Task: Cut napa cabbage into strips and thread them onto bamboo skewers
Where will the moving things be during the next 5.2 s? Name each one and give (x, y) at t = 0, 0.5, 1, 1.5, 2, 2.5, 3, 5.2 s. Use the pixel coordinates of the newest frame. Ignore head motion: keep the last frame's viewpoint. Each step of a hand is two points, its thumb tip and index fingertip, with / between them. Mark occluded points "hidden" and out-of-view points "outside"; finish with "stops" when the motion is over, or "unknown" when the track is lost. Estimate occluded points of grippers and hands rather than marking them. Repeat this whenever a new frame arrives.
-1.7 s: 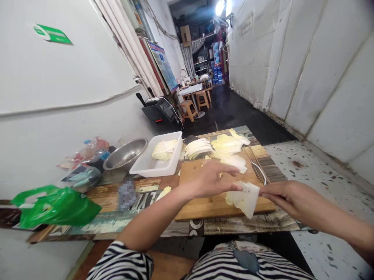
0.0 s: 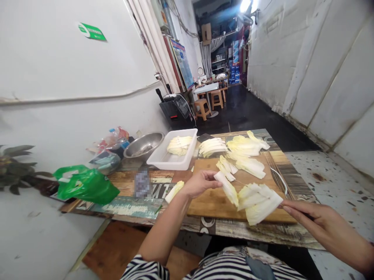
bamboo skewer with cabbage leaves: (261, 204) (266, 205) (268, 206) (270, 208) (270, 209) (262, 201) (260, 207) (277, 183)
narrow napa cabbage leaf: (252, 191) (256, 193) (258, 194) (259, 196) (258, 196) (251, 186) (247, 192) (272, 176)
pale napa cabbage leaf: (228, 189) (229, 193) (229, 191) (229, 188) (232, 189) (228, 181) (228, 180) (263, 166)
left hand: (223, 185)/(223, 180) (230, 188)/(230, 183) (233, 184)/(234, 182) (234, 183)/(237, 182) (239, 186)/(239, 185) (234, 178)/(236, 176) (234, 178)/(233, 179) (230, 175)/(232, 178)
right hand: (285, 208)/(275, 208) (292, 211)/(277, 202) (297, 214)/(281, 203) (301, 216)/(284, 204) (300, 215)/(285, 206) (289, 207)/(276, 198) (290, 218)/(278, 210) (304, 205)/(297, 203)

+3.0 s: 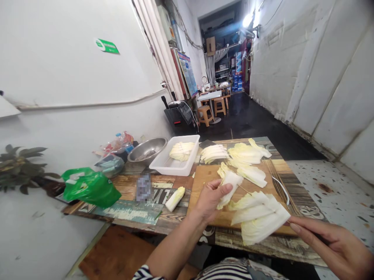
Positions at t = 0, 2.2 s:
bamboo skewer with cabbage leaves: (262, 218) (280, 193)
narrow napa cabbage leaf: (249, 201) (275, 185)
pale napa cabbage leaf: (229, 187) (266, 175)
small napa cabbage strip: (222, 173) (233, 182)
right hand: (293, 231)/(281, 221) (308, 218)/(301, 215)

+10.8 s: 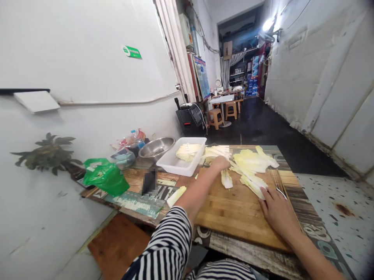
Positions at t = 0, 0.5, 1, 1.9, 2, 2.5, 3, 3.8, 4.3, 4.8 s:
short yellow-tipped cabbage leaf: (226, 179) (226, 179) (226, 179) (245, 203) (244, 204) (232, 206) (230, 209) (233, 206) stops
bare bamboo skewer: hidden hidden hidden hidden hidden hidden (280, 182) (280, 184) (265, 215) (268, 218)
right hand: (262, 197)/(261, 189) (264, 197)/(261, 189) (263, 198)/(263, 197) (282, 206)/(283, 207) (286, 210)/(289, 215) (290, 201)/(298, 204) (284, 192)/(290, 191) (289, 215)/(277, 201) (302, 246)/(277, 220) (307, 252)/(280, 220)

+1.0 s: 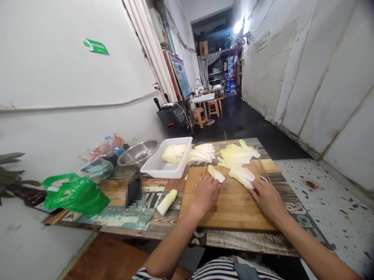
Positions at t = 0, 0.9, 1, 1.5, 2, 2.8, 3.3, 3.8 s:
short yellow-tipped cabbage leaf: (217, 174) (234, 195) (233, 196) (223, 200) (222, 203) (225, 200) stops
bare bamboo skewer: hidden hidden hidden hidden (262, 170) (262, 172) (253, 202) (256, 204)
left hand: (216, 185)/(219, 181) (229, 190)/(229, 191) (228, 187)/(227, 189) (227, 193)/(224, 190) (226, 196)/(224, 191) (225, 192)/(226, 189) (228, 190)/(227, 192) (229, 191)/(229, 193)
right hand: (250, 187)/(250, 186) (266, 191)/(267, 192) (270, 194)/(272, 197) (271, 185)/(278, 186) (266, 178)/(270, 176) (272, 197)/(262, 187) (285, 222)/(264, 204) (289, 226)/(265, 204)

